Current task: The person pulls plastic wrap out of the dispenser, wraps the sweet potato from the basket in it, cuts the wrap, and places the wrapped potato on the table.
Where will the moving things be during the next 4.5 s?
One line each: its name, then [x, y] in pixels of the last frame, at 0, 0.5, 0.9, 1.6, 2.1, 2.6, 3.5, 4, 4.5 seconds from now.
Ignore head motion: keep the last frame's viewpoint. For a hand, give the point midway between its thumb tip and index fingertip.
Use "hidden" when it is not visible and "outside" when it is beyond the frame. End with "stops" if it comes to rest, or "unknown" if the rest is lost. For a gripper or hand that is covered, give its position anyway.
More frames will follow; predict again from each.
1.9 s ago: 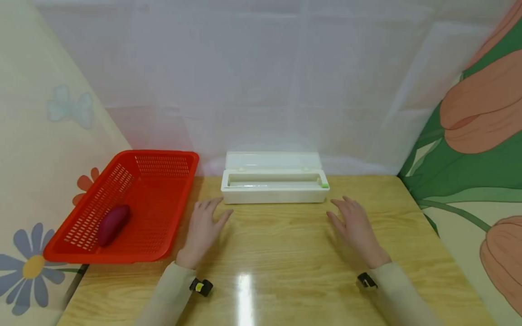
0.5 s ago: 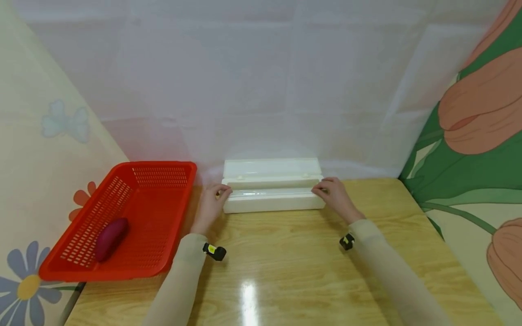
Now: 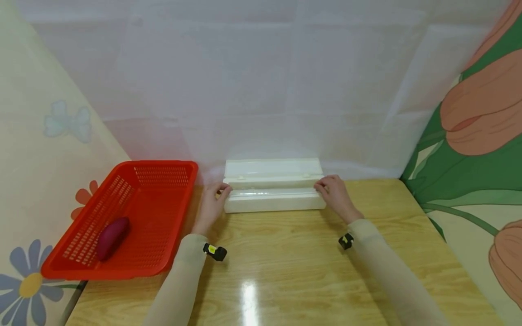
clear plastic wrap sheet: [273, 192] [274, 192] [275, 191] [275, 192] [277, 197] [278, 205] [281, 233] [282, 250] [280, 252]
left hand: [222, 188] [220, 186] [217, 188] [212, 193] [208, 203] [202, 213] [204, 267] [218, 300] [224, 310]
right hand: [306, 187] [308, 185] [313, 187] [321, 190] [329, 199] [339, 210] [349, 267] [332, 289] [325, 297]

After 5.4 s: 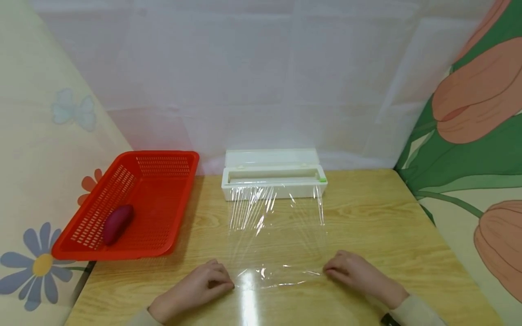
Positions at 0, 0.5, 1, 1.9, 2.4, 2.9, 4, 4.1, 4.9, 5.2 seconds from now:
purple sweet potato: [118, 224] [118, 224] [118, 224] [118, 224] [118, 224] hidden [136, 217] [136, 215] [151, 201] [166, 203]
left hand: [224, 289] [222, 284] [222, 286] [150, 189] [119, 182] unknown

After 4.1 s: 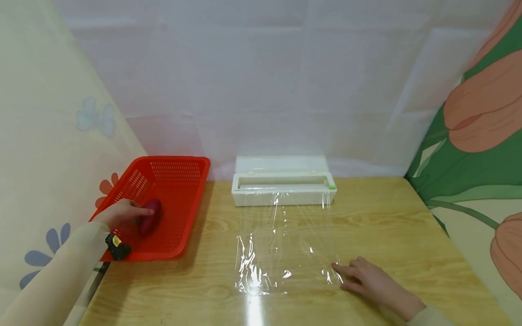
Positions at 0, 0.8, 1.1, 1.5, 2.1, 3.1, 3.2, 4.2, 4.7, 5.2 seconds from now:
purple sweet potato: [150, 217] [164, 204] [180, 206] [220, 224] [267, 250] [288, 266] stops
left hand: [144, 212] [153, 198] [170, 201] [211, 221] [258, 248] [280, 264] stops
right hand: [326, 277] [326, 276] [326, 276] [326, 276] [326, 275] [326, 274] [326, 274] [317, 280] [305, 292] [302, 283]

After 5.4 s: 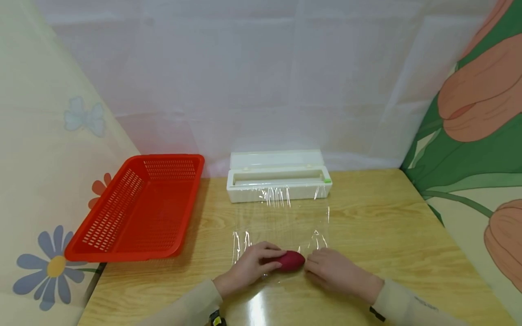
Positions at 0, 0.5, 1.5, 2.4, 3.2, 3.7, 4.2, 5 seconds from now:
purple sweet potato: [285, 261] [284, 259] [285, 253] [283, 249] [282, 247] [283, 244] [281, 241] [282, 236]
clear plastic wrap sheet: [282, 235] [282, 232] [282, 227] [281, 225] [280, 225] [281, 223] [280, 221] [281, 217]
left hand: [275, 259] [276, 267] [273, 246] [270, 242] [259, 239] [270, 243] [267, 242] [266, 236]
right hand: [297, 274] [295, 268] [297, 254] [296, 243] [284, 248] [284, 246] [284, 242] [283, 236]

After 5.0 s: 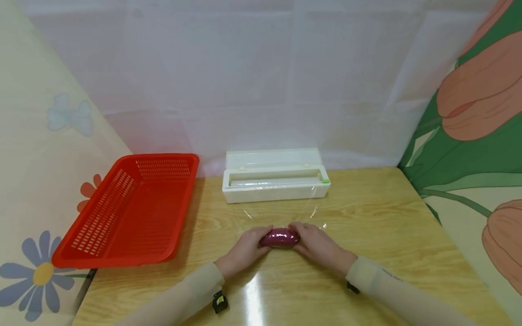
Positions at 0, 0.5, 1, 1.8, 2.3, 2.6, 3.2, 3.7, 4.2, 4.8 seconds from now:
purple sweet potato: [280, 237] [278, 234] [278, 231] [277, 227] [278, 225] [278, 222] stops
clear plastic wrap sheet: [278, 218] [277, 214] [278, 213] [277, 210] stops
left hand: [263, 237] [264, 236] [261, 233] [260, 229] [258, 225] [257, 222] [256, 218] stops
right hand: [280, 238] [282, 236] [284, 231] [288, 224] [284, 226] [284, 223] [283, 222] [283, 218] stops

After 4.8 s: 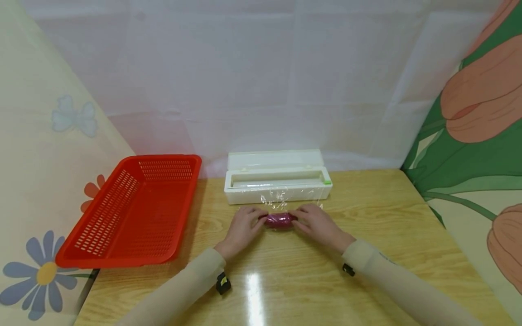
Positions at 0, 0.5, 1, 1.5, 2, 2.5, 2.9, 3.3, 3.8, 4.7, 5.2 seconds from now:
green slide cutter: [327, 182] [327, 182] [327, 182] [327, 182] [327, 182] [327, 182] [327, 182] [327, 182] [324, 184] [299, 184] [273, 185]
left hand: [259, 215] [258, 214] [259, 216] [257, 215] [260, 214] [268, 206] [290, 193] [316, 182] [320, 184] [295, 186] [268, 186]
right hand: [282, 217] [280, 217] [282, 217] [283, 215] [289, 208] [314, 182] stops

